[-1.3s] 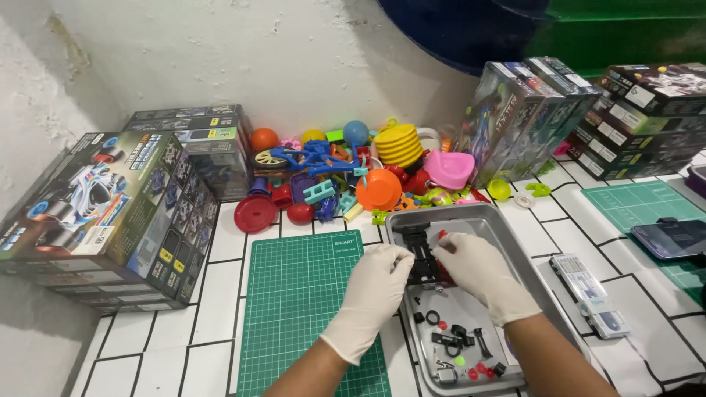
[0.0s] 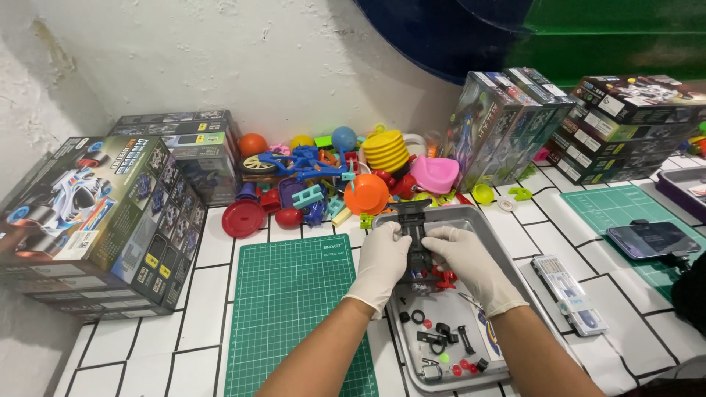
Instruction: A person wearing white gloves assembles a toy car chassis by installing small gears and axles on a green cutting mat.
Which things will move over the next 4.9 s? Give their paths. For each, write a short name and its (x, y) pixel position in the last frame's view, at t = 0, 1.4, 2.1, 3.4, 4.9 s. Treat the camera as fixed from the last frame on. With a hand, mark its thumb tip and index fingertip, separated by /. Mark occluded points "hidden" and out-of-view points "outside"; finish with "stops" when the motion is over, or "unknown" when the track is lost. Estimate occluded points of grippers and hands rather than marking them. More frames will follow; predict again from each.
black toy car chassis: (416, 245) (295, 317) (294, 316) (293, 318) (283, 319)
left hand: (408, 237)/(401, 228) (281, 317)/(277, 314) (274, 311)/(276, 312) (446, 308)/(447, 306) (284, 302)/(273, 295)
right hand: (425, 241)/(419, 241) (298, 315)/(303, 312) (355, 292)/(351, 290) (474, 305)/(481, 307) (338, 311)/(335, 314)

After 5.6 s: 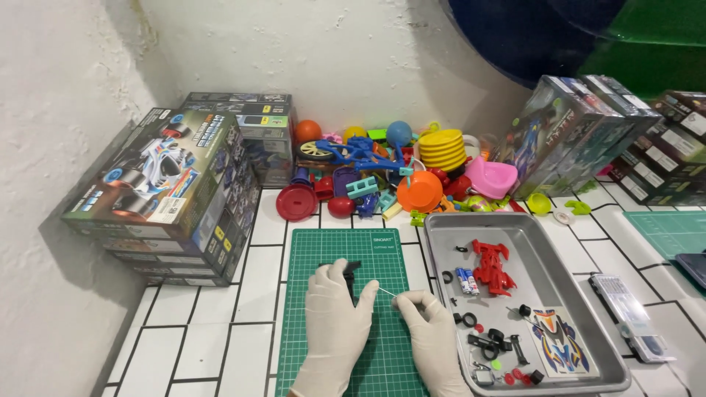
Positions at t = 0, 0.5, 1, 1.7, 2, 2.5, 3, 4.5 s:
thin metal axle: (388, 292) (449, 297) (511, 314) stops
black wheel hub: (524, 311) (531, 307) (537, 305) (503, 291) (475, 279) (452, 278) (447, 281) (493, 311)
black rubber tire: (447, 277) (447, 277) (447, 277) hidden hidden hidden (460, 288) (489, 309)
left hand: (374, 281)/(343, 262) (440, 297)/(433, 310) (478, 305)/(486, 308) (496, 300)/(494, 287) (463, 280)/(463, 272) (443, 286)/(444, 273) (438, 284)/(446, 271) (483, 320)/(483, 302)
right hand: (398, 301)/(393, 305) (458, 298)/(451, 296) (531, 310)/(522, 311) (498, 302)/(490, 285) (477, 287)/(467, 266) (448, 283)/(445, 277) (453, 299)/(453, 279) (489, 315)/(482, 295)

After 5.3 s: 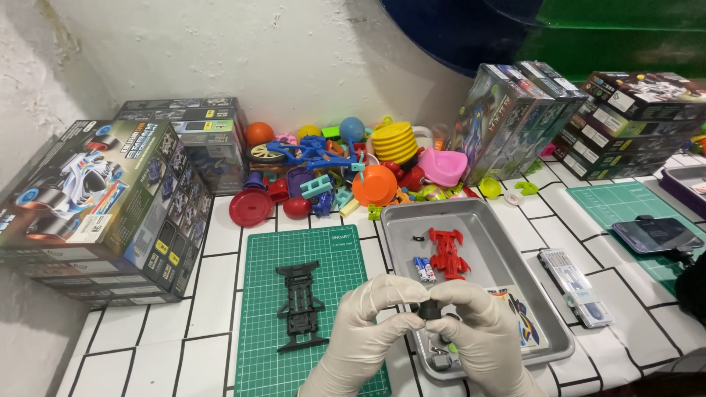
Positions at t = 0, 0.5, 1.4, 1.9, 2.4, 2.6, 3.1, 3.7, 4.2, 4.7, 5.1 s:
black wheel hub: (428, 310) (422, 305) (415, 293) (419, 290) (438, 289) (420, 286) (406, 276) stops
black rubber tire: (430, 310) (422, 305) (415, 293) (419, 290) (438, 289) (420, 286) (406, 276) stops
black wheel hub: (414, 306) (414, 306) (414, 306) (414, 306) (414, 306) (414, 306) (414, 306) (416, 289) (418, 275) (420, 289) (423, 291)
black rubber tire: (427, 307) (427, 307) (427, 307) (427, 307) (427, 307) (427, 307) (427, 307) (433, 298) (437, 290) (430, 289) (425, 291)
left hand: (422, 317)/(423, 299) (416, 315)/(414, 294) (413, 299)/(407, 259) (415, 288)/(419, 288) (350, 277)/(372, 257) (373, 291)/(384, 278) (394, 293)/(403, 300) (414, 300)/(414, 301) (416, 278)/(423, 268) (419, 297)/(428, 278) (422, 300)/(426, 286)
right hand: (430, 322)/(432, 297) (433, 313)/(423, 295) (424, 304)/(423, 283) (425, 295)/(416, 288) (440, 291)/(437, 292) (426, 284)/(420, 288) (434, 276)/(432, 282) (437, 305)/(423, 301) (437, 291)/(433, 289) (434, 286)/(430, 286) (429, 288)/(424, 279)

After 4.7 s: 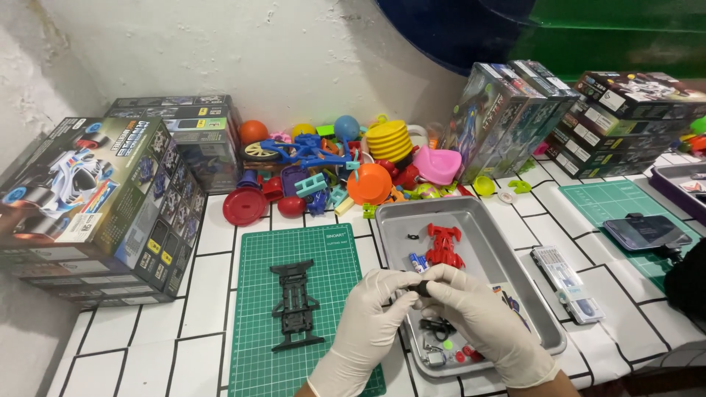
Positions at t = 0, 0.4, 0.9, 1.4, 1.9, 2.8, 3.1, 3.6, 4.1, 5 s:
black wheel hub: (414, 288) (416, 290) (418, 285) (423, 285) (415, 278) (389, 283) (384, 281) (384, 295) (372, 302) (346, 320)
black rubber tire: (424, 288) (419, 290) (418, 285) (423, 285) (415, 278) (389, 283) (383, 281) (384, 295) (372, 302) (346, 320)
left hand: (412, 296)/(422, 278) (416, 299)/(419, 285) (415, 293)/(415, 273) (417, 293)/(421, 273) (410, 285)/(414, 270) (382, 284)/(389, 276) (382, 290)/(383, 265) (366, 290)/(376, 281) (369, 307)/(354, 265) (303, 311)/(282, 267)
right hand: (428, 285)/(424, 285) (423, 287)/(418, 278) (421, 294)/(418, 270) (426, 293)/(424, 276) (415, 289)/(415, 272) (395, 290)/(390, 280) (391, 289)/(383, 277) (390, 303)/(388, 288) (376, 314)/(380, 296) (346, 318)/(341, 311)

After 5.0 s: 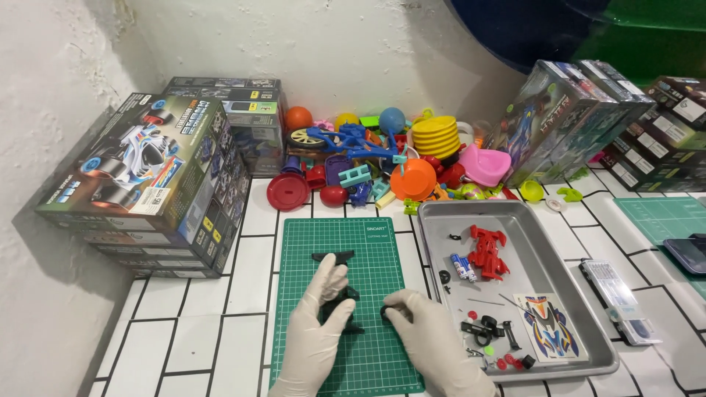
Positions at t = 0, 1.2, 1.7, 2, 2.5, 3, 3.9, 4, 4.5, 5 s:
black wheel hub: (445, 277) (441, 263) (377, 288) (376, 299) stops
black rubber tire: (445, 277) (441, 263) (377, 288) (376, 299) stops
black wheel hub: (499, 332) (499, 332) (499, 332) (499, 332) hidden hidden (468, 309) (451, 312) (405, 317) (407, 326)
black rubber tire: (489, 322) (489, 322) (489, 322) (489, 322) (486, 316) (533, 310) (478, 320) (461, 320) (407, 317) (407, 327)
left hand: (351, 301)/(331, 255) (355, 298)/(363, 284) (331, 304)/(341, 291) (345, 308)/(354, 295) (384, 322)/(389, 307) (503, 344)/(490, 328) (465, 310)/(473, 299) (447, 312)/(455, 305) (406, 332)/(401, 306) (402, 340)/(399, 317)
right hand: (389, 312)/(382, 304) (444, 266)/(442, 266) (379, 295)/(379, 290) (379, 295)/(377, 281) (488, 322)/(484, 327) (540, 310)/(528, 303) (484, 326)/(483, 310) (469, 325)/(471, 307) (412, 323)/(413, 312) (413, 338)/(408, 310)

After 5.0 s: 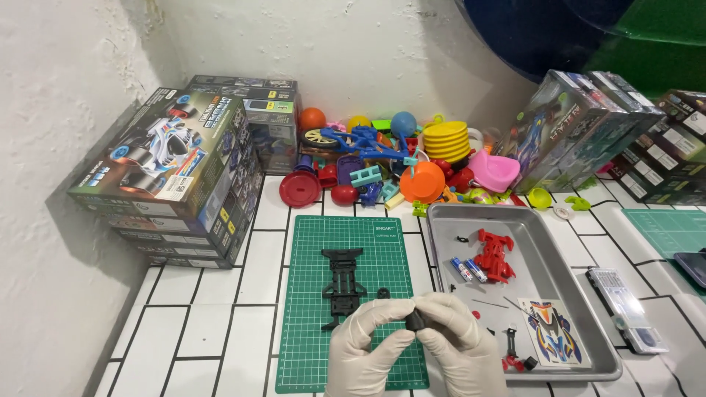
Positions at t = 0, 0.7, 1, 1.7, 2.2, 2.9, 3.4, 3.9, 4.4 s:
black wheel hub: (415, 321) (407, 330) (404, 339) (400, 334) (399, 286) (386, 284) stops
black rubber tire: (415, 321) (407, 330) (404, 339) (400, 334) (399, 286) (386, 284) stops
black wheel hub: (529, 363) (529, 363) (529, 363) (529, 363) (529, 363) (529, 363) (534, 363) (542, 351) (472, 323)
black rubber tire: (484, 339) (484, 339) (484, 339) (484, 339) (484, 339) (484, 339) (475, 331) (465, 322) (452, 310)
left hand: (410, 331)/(408, 309) (400, 335)/(403, 313) (401, 344)/(404, 326) (393, 339)/(395, 324) (330, 314)/(326, 284) (431, 335)/(431, 320) (478, 344)/(484, 338) (488, 338)/(495, 331) (451, 315)/(453, 297)
right hand: (420, 332)/(416, 305) (408, 346)/(411, 313) (411, 347)/(409, 326) (404, 346)/(405, 328) (399, 285)/(393, 274) (496, 294)/(489, 294) (532, 362)/(550, 367) (548, 362)/(547, 360) (466, 334)/(468, 324)

